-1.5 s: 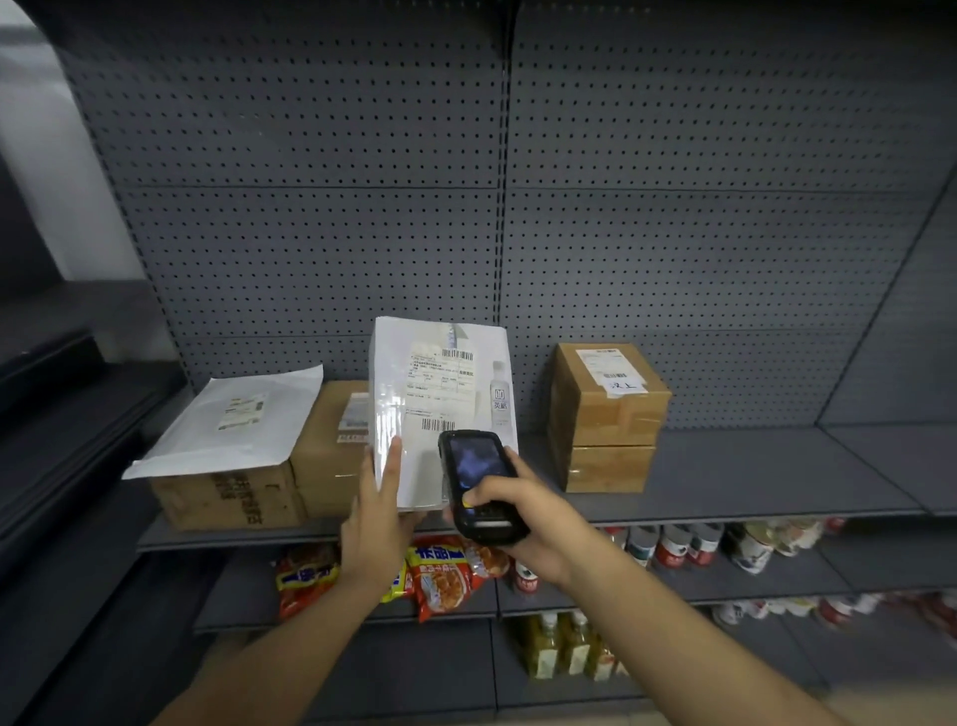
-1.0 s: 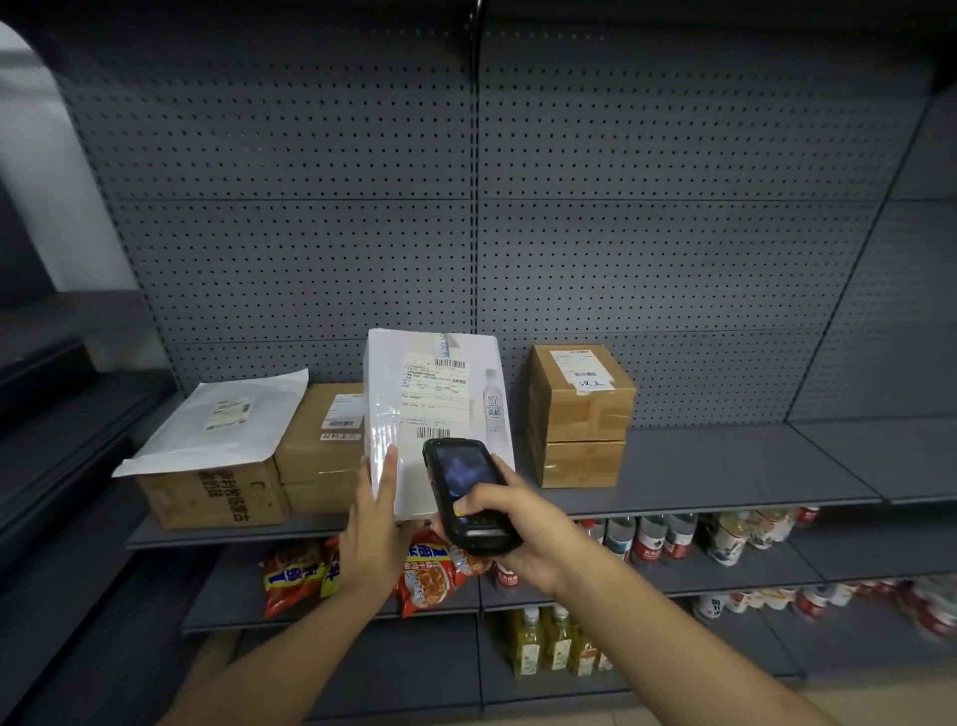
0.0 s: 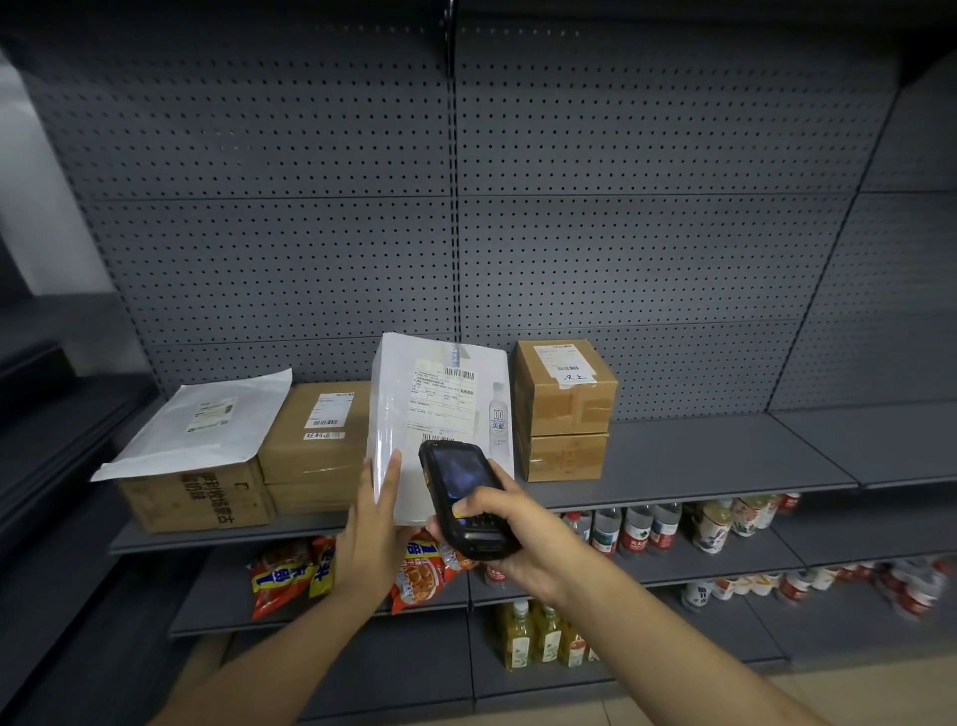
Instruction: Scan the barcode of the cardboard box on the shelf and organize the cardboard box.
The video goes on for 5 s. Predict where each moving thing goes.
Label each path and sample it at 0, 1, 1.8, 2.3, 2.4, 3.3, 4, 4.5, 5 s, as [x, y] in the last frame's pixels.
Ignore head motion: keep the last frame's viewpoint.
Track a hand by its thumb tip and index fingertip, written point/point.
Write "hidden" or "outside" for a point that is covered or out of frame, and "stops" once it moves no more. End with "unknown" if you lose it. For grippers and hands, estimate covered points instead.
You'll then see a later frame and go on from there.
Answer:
black handheld barcode scanner: [467, 498] [471, 459] [478, 430] [488, 441] [487, 437] [382, 414] [373, 422] [385, 427] [395, 425]
white cardboard box: [441, 424] [456, 439] [475, 452] [479, 454] [479, 454] [501, 449] stops
flat plain brown cardboard box: [318, 428] [318, 428] [318, 428] [318, 428] [318, 428] [318, 428] [340, 426] [350, 421] [363, 422]
left hand: [413, 519]/[388, 446] [442, 486]/[414, 426] [457, 465]/[434, 421] [463, 474]/[442, 430] [458, 472]/[440, 430] [317, 435]/[301, 412] [305, 460]/[286, 418] [326, 460]/[300, 411] [339, 471]/[314, 417]
right hand: [447, 519]/[440, 458] [457, 481]/[466, 429] [465, 442]/[471, 417] [478, 449]/[479, 431] [476, 445]/[476, 429] [365, 426]/[373, 400] [355, 433]/[366, 408] [368, 437]/[377, 419] [377, 436]/[387, 412]

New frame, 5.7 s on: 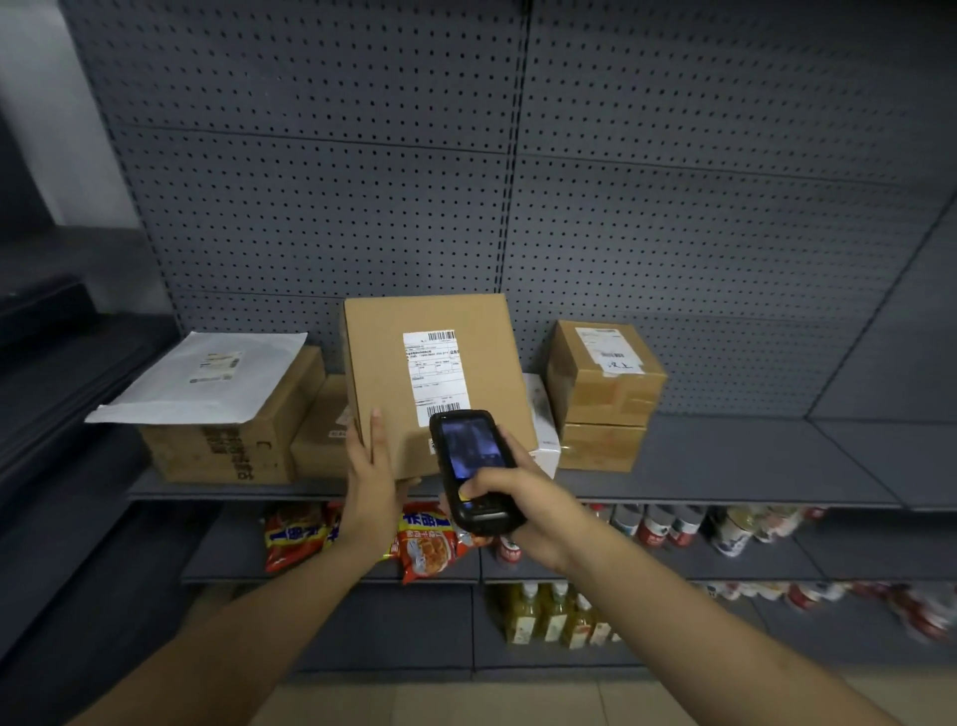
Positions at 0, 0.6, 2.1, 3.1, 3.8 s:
black handheld barcode scanner: [474, 470] [526, 528] [516, 426] [514, 411] [484, 390]
flat plain brown cardboard box: [434, 382] [461, 397] [481, 363] [503, 384] [509, 387]
left hand: [410, 482]/[368, 408] [433, 507]/[391, 429] [457, 428]/[425, 367] [480, 414]/[455, 369] [432, 441]/[411, 385]
right hand: [460, 498]/[454, 434] [515, 565]/[498, 478] [503, 443]/[500, 406] [499, 419]/[505, 399] [470, 398]/[476, 374]

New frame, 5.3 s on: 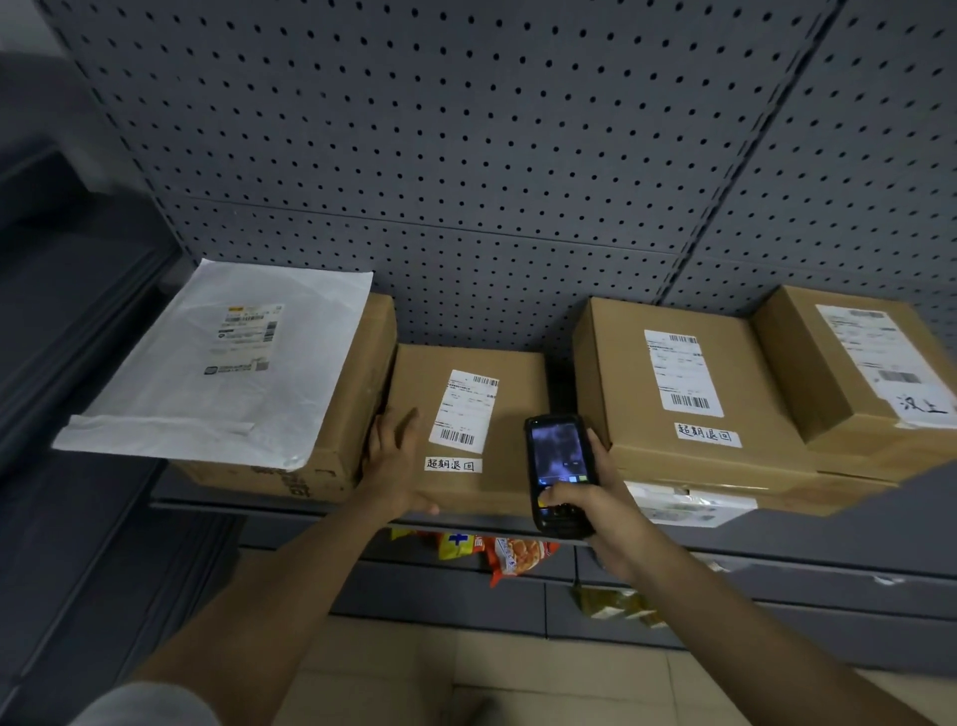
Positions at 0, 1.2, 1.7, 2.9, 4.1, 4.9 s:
black handheld barcode scanner: [561, 475] outside outside hidden [860, 515] [769, 485]
flat plain brown cardboard box: [467, 430] [486, 526] [527, 614] [578, 623] [710, 325] [713, 346]
left hand: [441, 509]/[416, 406] [475, 689]/[387, 584] outside outside [720, 420]/[653, 308] [660, 441]/[643, 332]
right hand: [539, 507]/[556, 430] outside unknown

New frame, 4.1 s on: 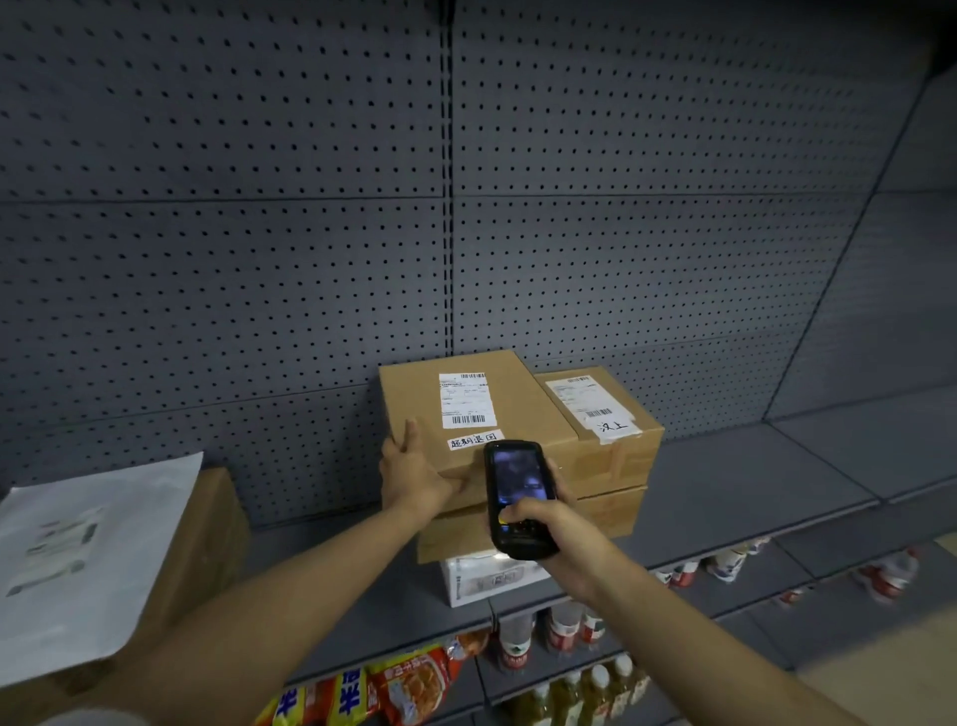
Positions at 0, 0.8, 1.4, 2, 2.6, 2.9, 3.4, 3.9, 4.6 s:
black handheld barcode scanner: [522, 497] [473, 499] [218, 654] [2, 648] outside outside outside outside outside
flat plain brown cardboard box: [473, 415] [484, 428] [491, 431] stops
white plastic mailer envelope: [78, 561] [78, 561] [78, 561] [31, 568] [70, 567] [62, 568] [3, 561] outside outside
left hand: [469, 474]/[406, 413] [435, 504]/[403, 430] outside/[148, 649] outside outside outside outside outside outside
right hand: [501, 523]/[505, 462] [459, 537]/[461, 461] [180, 724]/[204, 598] outside/[18, 588] outside/[34, 590] outside/[19, 604] outside outside outside

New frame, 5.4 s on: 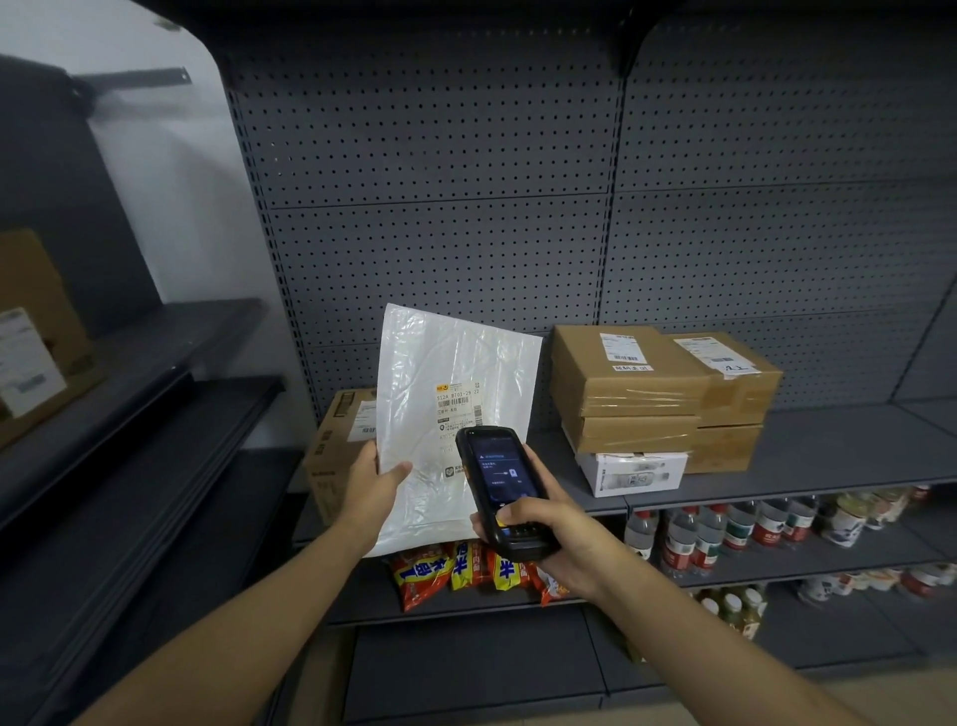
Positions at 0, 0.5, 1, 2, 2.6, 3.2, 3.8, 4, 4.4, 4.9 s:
black handheld barcode scanner: [505, 491] [603, 458] [652, 370] [655, 346] [526, 375] [394, 421] [380, 434] [379, 435] [376, 448] [390, 503]
white plastic mailer envelope: [452, 422] [531, 377] [609, 331] [624, 363] [629, 356] stops
brown carton with printed characters: [341, 449] [341, 449] [341, 449] [341, 449] [341, 449] [358, 415] [342, 408] [339, 408] [331, 411] [327, 438]
left hand: [411, 462]/[404, 438] [501, 403]/[494, 390] [589, 337]/[590, 337] [574, 345]/[546, 348] [463, 387]/[453, 381] [352, 456]/[341, 420] [345, 474]/[332, 415] [345, 474]/[328, 414] [346, 485]/[318, 419] [355, 537]/[307, 448]
right hand: [498, 531]/[484, 456] [585, 487]/[590, 421] [632, 382]/[647, 347] [639, 354]/[649, 329] [513, 392]/[531, 351] [374, 432]/[400, 402] [359, 446]/[392, 415] [356, 450]/[389, 414] [355, 464]/[381, 427] [366, 526]/[386, 475]

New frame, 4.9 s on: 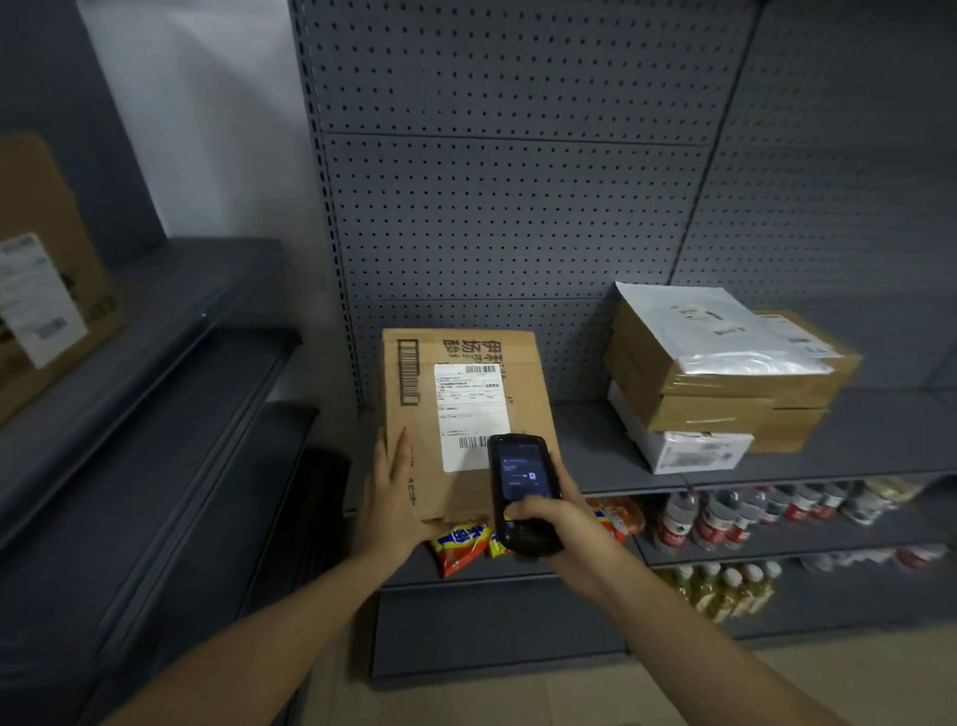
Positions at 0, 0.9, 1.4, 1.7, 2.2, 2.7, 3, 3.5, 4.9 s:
black handheld barcode scanner: [525, 493] [592, 588] [585, 541] [578, 494] [569, 434] [591, 412] [601, 412] [613, 416] [614, 404]
brown carton with printed characters: [465, 419] [512, 421] [518, 408] [517, 391] [521, 365] [552, 375] [563, 377] [571, 379] [563, 377]
left hand: [457, 521]/[403, 422] [496, 561]/[438, 449] [501, 532]/[450, 428] [506, 502]/[454, 407] [521, 446]/[470, 373] [549, 429]/[509, 374] [561, 427]/[525, 374] [571, 429]/[535, 374] [563, 392]/[563, 370]
right hand: [507, 520]/[509, 458] [582, 644]/[564, 521] [573, 588]/[563, 485] [567, 531]/[560, 446] [554, 452]/[560, 405] [572, 418]/[597, 389] [582, 419]/[607, 392] [597, 422]/[617, 396] [592, 407]/[622, 382]

